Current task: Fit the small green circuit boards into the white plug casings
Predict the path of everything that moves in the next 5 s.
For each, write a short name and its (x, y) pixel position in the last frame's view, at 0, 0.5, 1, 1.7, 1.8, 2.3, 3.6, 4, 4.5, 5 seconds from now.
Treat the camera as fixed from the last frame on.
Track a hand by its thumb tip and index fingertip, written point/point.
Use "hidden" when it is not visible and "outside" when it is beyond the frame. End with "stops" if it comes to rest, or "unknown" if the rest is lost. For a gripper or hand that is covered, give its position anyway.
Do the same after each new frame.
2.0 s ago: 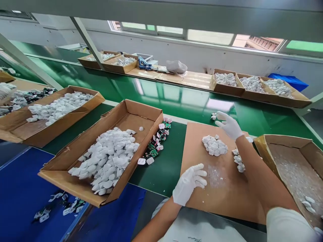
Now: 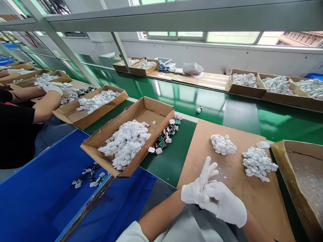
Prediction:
green circuit board with wired white plug plate: (159, 149) (159, 149) (159, 149) (159, 149) (159, 149) hidden (210, 166) (212, 169) (212, 165) (211, 168)
left hand: (206, 201)/(213, 160) (192, 164)/(198, 160) (189, 165)/(195, 160) (189, 167)/(195, 162) (181, 164)/(186, 159) (159, 150)/(161, 140) (218, 172)/(216, 165) (214, 166)/(215, 163) (216, 169)/(214, 162) (215, 173)/(213, 163)
right hand: (199, 203)/(204, 211) (196, 186)/(196, 190) (232, 129)/(233, 128) (257, 174)/(247, 171) (255, 171)/(252, 169) (263, 170)/(261, 167) (221, 170)/(217, 166) (218, 170)/(217, 168) (217, 169)/(217, 166) (218, 172)/(214, 170)

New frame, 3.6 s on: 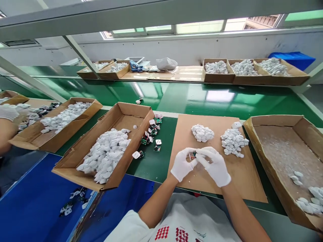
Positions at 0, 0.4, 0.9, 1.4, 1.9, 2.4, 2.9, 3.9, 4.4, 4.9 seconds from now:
left hand: (199, 159)/(197, 153) (193, 155)/(195, 151) (196, 157)/(195, 151) (195, 160)/(194, 151) (196, 156)/(195, 147) (193, 154)/(192, 143) (194, 156)/(196, 145) (196, 156)/(200, 150) (194, 156)/(197, 150) (195, 158)/(200, 151)
right hand: (200, 156)/(196, 153) (198, 157)/(196, 155) (198, 156)/(197, 153) (199, 159)/(194, 158) (198, 160)/(194, 156) (195, 159)/(194, 149) (197, 158)/(197, 154) (199, 158)/(201, 151) (199, 158)/(195, 153) (198, 159)/(199, 161)

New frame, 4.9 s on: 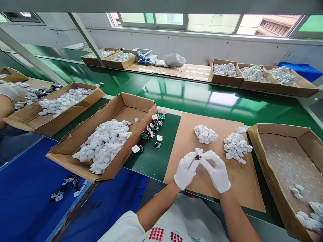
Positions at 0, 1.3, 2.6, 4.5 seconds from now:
green circuit board with wired white plug plate: (198, 155) (192, 153) (188, 158) (189, 159)
left hand: (197, 159)/(202, 153) (193, 157)/(195, 165) (195, 163)/(195, 155) (188, 158)/(195, 171)
right hand: (200, 160)/(201, 162) (193, 164)/(192, 158) (197, 163)/(197, 160) (196, 164)/(191, 155)

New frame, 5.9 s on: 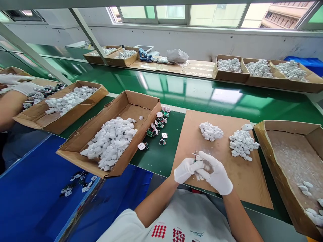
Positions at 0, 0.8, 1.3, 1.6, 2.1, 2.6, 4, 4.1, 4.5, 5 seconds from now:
green circuit board with wired white plug plate: (196, 157) (188, 155) (188, 156) (188, 154) (191, 154) (193, 153) (211, 88) (214, 91) (201, 91) (201, 91)
right hand: (199, 168)/(197, 155) (197, 164)/(195, 157) (199, 165)/(196, 158) (200, 164)/(195, 157) (195, 165)/(192, 159) (196, 164)/(193, 157) (214, 97)/(216, 95) (215, 98)/(217, 96) (207, 114)/(208, 112) (202, 121)/(202, 117)

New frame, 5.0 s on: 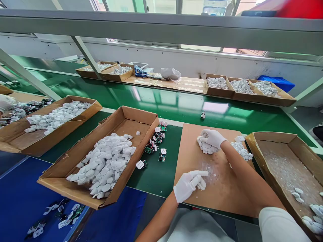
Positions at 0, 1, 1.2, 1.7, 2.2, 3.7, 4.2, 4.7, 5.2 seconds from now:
green circuit board with wired white plug plate: (163, 155) (163, 155) (163, 155) (163, 155) (163, 155) (194, 168) (198, 172) stops
left hand: (201, 175)/(208, 174) (203, 176)/(207, 175) (203, 176)/(207, 175) (203, 176)/(208, 175) (213, 186)/(207, 192) (197, 167)/(196, 159) (199, 169)/(204, 171) (200, 173)/(202, 172) (199, 174)/(200, 169)
right hand: (200, 135)/(200, 131) (237, 162)/(231, 156) (253, 171)/(249, 163) (250, 174)/(250, 174) (206, 186)/(201, 172) (202, 175)/(199, 168) (204, 172)/(201, 167) (200, 174)/(201, 172) (202, 174)/(200, 171)

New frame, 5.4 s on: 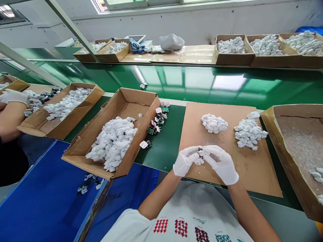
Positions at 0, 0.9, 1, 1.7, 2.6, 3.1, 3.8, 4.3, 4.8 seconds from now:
left hand: (199, 154)/(203, 149) (203, 155)/(204, 145) (202, 155)/(203, 143) (197, 156)/(197, 140) (201, 154)/(204, 154) (197, 154)/(203, 148) (202, 155)/(202, 154) (196, 158)/(203, 153) (203, 162)/(205, 161)
right hand: (206, 155)/(202, 149) (202, 159)/(202, 149) (201, 159)/(202, 147) (202, 160)/(200, 153) (209, 158)/(202, 152) (206, 157)/(204, 151) (206, 160)/(202, 157) (201, 160)/(202, 153) (205, 163)/(202, 160)

